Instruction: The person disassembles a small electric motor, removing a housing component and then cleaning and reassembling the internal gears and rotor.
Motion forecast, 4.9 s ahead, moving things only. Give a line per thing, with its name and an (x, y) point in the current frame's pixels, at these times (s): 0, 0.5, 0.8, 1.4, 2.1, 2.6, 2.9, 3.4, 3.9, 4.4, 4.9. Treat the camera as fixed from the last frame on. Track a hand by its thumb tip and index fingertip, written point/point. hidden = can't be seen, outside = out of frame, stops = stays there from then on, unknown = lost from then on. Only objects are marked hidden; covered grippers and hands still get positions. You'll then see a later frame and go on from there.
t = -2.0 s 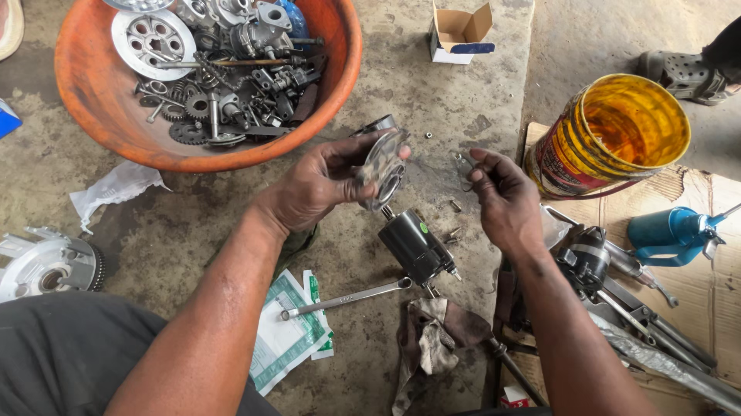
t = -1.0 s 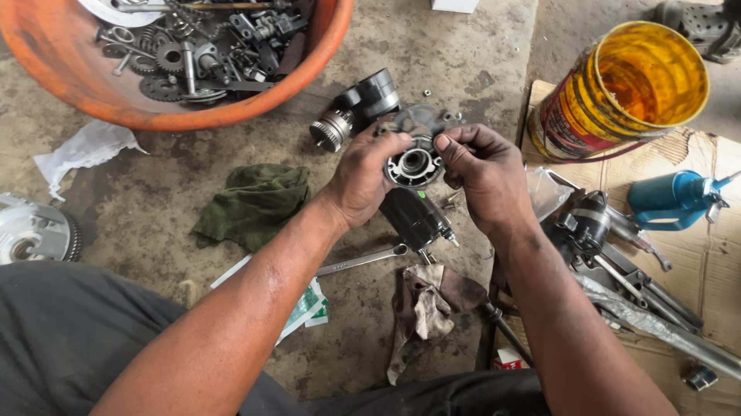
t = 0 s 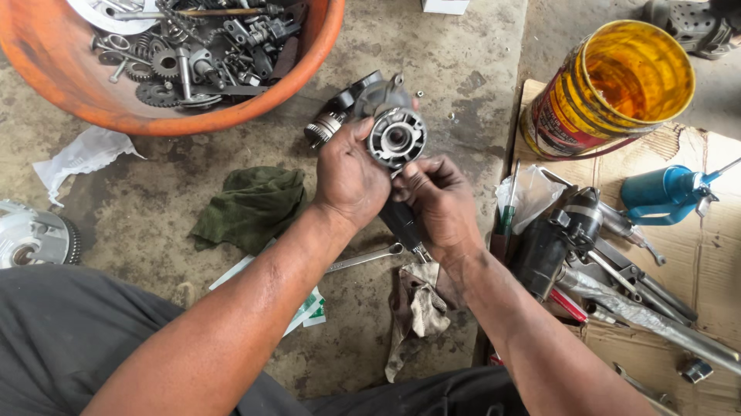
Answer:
grey metal motor end housing: (396, 132) (419, 146) (408, 139) (410, 122) (422, 129) (423, 147) (427, 160) (421, 160) (409, 143) (417, 155) (413, 152)
left hand: (364, 118)/(402, 105) (404, 131)/(410, 116) (397, 127)/(397, 106) (397, 122)/(393, 98) (405, 128)/(405, 105) (413, 129)/(415, 116) (427, 149)/(424, 140) (422, 139)/(421, 133) (389, 118)/(391, 112) (432, 157)/(424, 142) (421, 154)/(416, 139)
right hand: (410, 167)/(414, 169) (461, 150)/(460, 142) (437, 158)/(439, 157) (426, 154)/(429, 150) (463, 136)/(462, 135) (455, 136)/(456, 136) (447, 144)/(445, 143) (453, 147)/(449, 140) (451, 145)/(446, 130) (447, 153)/(442, 143) (444, 156)/(446, 146)

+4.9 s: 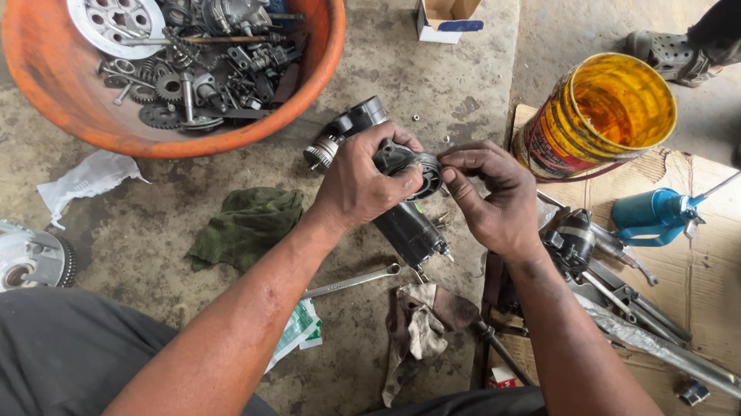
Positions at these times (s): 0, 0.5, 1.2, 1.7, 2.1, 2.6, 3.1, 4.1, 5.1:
grey metal motor end housing: (411, 170) (413, 181) (413, 182) (413, 178) (418, 163) (419, 163) (443, 179) (435, 177) (442, 184)
black cylindrical motor body: (412, 236) (412, 236) (412, 236) (412, 236) (412, 236) (412, 236) (412, 236) (412, 236) (403, 221)
left hand: (418, 171)/(413, 157) (430, 202)/(420, 168) (429, 194)/(425, 171) (426, 193)/(423, 163) (417, 169)/(416, 147) (416, 173)/(417, 153) (430, 174)/(441, 153) (421, 161)/(427, 149) (411, 225)/(359, 218)
right hand: (441, 174)/(442, 164) (436, 197)/(436, 179) (444, 207)/(442, 190) (445, 195)/(446, 185) (455, 180)/(460, 166) (454, 178)/(460, 167) (457, 171)/(465, 155) (462, 161)/(456, 147) (455, 182)/(438, 175)

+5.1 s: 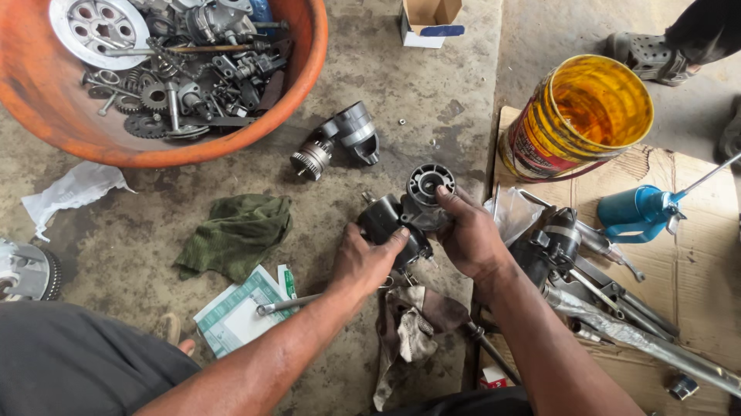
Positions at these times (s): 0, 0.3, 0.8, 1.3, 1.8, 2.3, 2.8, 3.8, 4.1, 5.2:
grey metal motor end housing: (430, 192) (445, 195) (529, 155) (471, 175) (444, 184) (456, 192) (457, 197) (460, 190) (454, 193) (454, 185)
black cylindrical motor body: (391, 230) (392, 211) (379, 218) (387, 250) (390, 242) (392, 243) (396, 248) (413, 252) (401, 251) (414, 254)
left hand: (401, 232)/(350, 226) (399, 225)/(380, 206) (348, 186)/(395, 198) (382, 217)/(410, 244) (398, 232)/(411, 234) (406, 240)/(410, 226) (408, 252)/(402, 220) (407, 252)/(432, 235) (379, 214)/(428, 242) (398, 233)/(418, 240)
right hand: (443, 189)/(426, 183) (456, 199)/(439, 183) (572, 153)/(524, 132) (518, 158)/(463, 151) (477, 172)/(443, 157) (494, 169)/(448, 166) (496, 185)/(447, 179) (516, 168)/(459, 166) (490, 200)/(450, 175) (449, 200)/(445, 179)

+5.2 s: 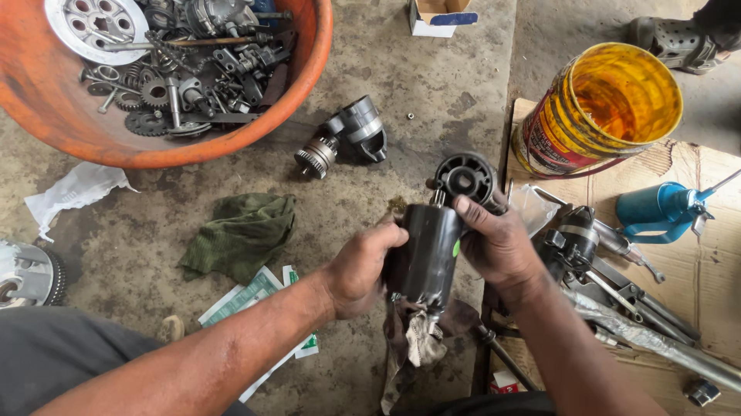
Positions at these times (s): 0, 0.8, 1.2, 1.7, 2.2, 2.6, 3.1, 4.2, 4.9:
grey metal motor end housing: (465, 183) (465, 190) (454, 201) (443, 208) (433, 207) stops
left hand: (407, 234)/(427, 241) (416, 246)/(430, 239) (431, 274)/(434, 246) (421, 265)/(428, 244) (409, 244)/(434, 251) (410, 247)/(433, 250) (416, 255)/(436, 247) (413, 255)/(432, 249) (412, 243)/(434, 256)
right hand: (460, 199)/(456, 176) (517, 175)/(458, 175) (491, 186)/(456, 190) (471, 197)/(435, 189) (458, 207)/(428, 192) (459, 204)/(428, 191) (463, 209)/(431, 194) (459, 210)/(426, 195) (464, 201)/(424, 195)

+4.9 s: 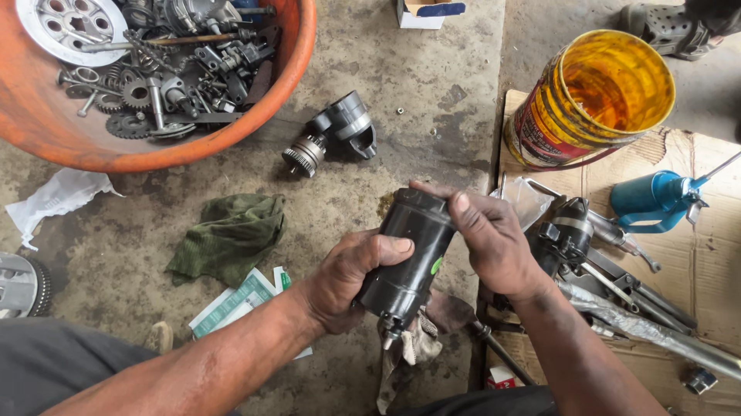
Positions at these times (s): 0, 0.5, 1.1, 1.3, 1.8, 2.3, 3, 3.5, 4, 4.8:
grey metal motor end housing: (424, 205) (420, 200) (427, 194) (425, 182) (304, 76) (314, 67) (309, 70) (310, 66) (262, 63) (279, 83)
black cylindrical motor body: (405, 261) (403, 258) (403, 250) (403, 238) (329, 143) (335, 137) (334, 137) (336, 135) (298, 124) (316, 141)
left hand: (402, 241)/(426, 254) (404, 235)/(429, 251) (397, 226)/(424, 184) (396, 217)/(421, 175) (327, 129)/(292, 75) (338, 129)/(286, 65) (328, 127)/(284, 69) (333, 130)/(285, 69) (258, 102)/(282, 77) (273, 119)/(314, 100)
right hand: (455, 197)/(415, 192) (446, 200)/(414, 186) (464, 228)/(410, 176) (475, 206)/(414, 169) (378, 218)/(385, 209) (388, 188)/(370, 208) (405, 182)/(384, 212) (389, 191)/(380, 203) (367, 215)/(365, 205) (371, 183)/(358, 211)

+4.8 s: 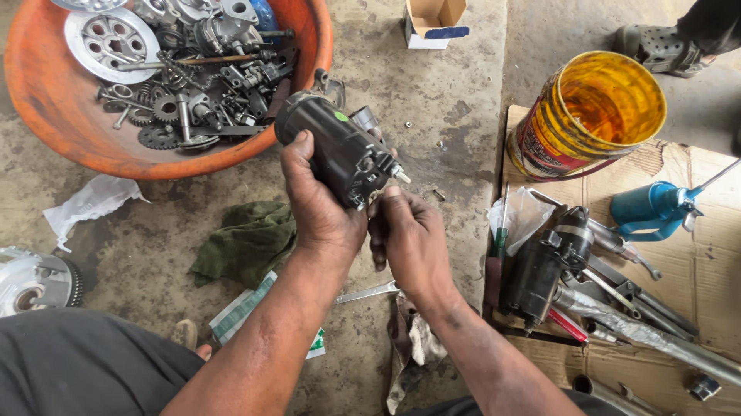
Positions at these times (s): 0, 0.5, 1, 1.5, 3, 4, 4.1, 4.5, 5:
grey metal motor end housing: (306, 104) (258, 71) (248, 80) (245, 83) (273, 93) (302, 99) (297, 98) (301, 98) (314, 105)
black cylindrical motor body: (337, 154) (294, 125) (289, 131) (286, 132) (309, 140) (338, 153) (335, 151) (338, 151) (347, 160)
dirty white and brown rag: (413, 343) (413, 343) (413, 343) (404, 337) (388, 274) stops
metal socket wrench: hidden hidden hidden hidden (368, 191) (388, 208) (379, 199) (390, 205) (401, 226)
left hand: (301, 135)/(335, 117) (248, 107)/(279, 83) (249, 109)/(282, 91) (248, 108)/(282, 88) (277, 117)/(280, 103) (322, 132)/(284, 88) (318, 137)/(282, 90) (321, 137)/(308, 111) (329, 138)/(318, 109)
right hand: (385, 191)/(372, 216) (411, 236)/(431, 233) (456, 263)/(457, 262) (406, 296)/(410, 302) (393, 224)/(385, 195) (383, 219)/(381, 221) (379, 209)/(392, 208) (406, 202)/(395, 209) (389, 214)/(390, 212)

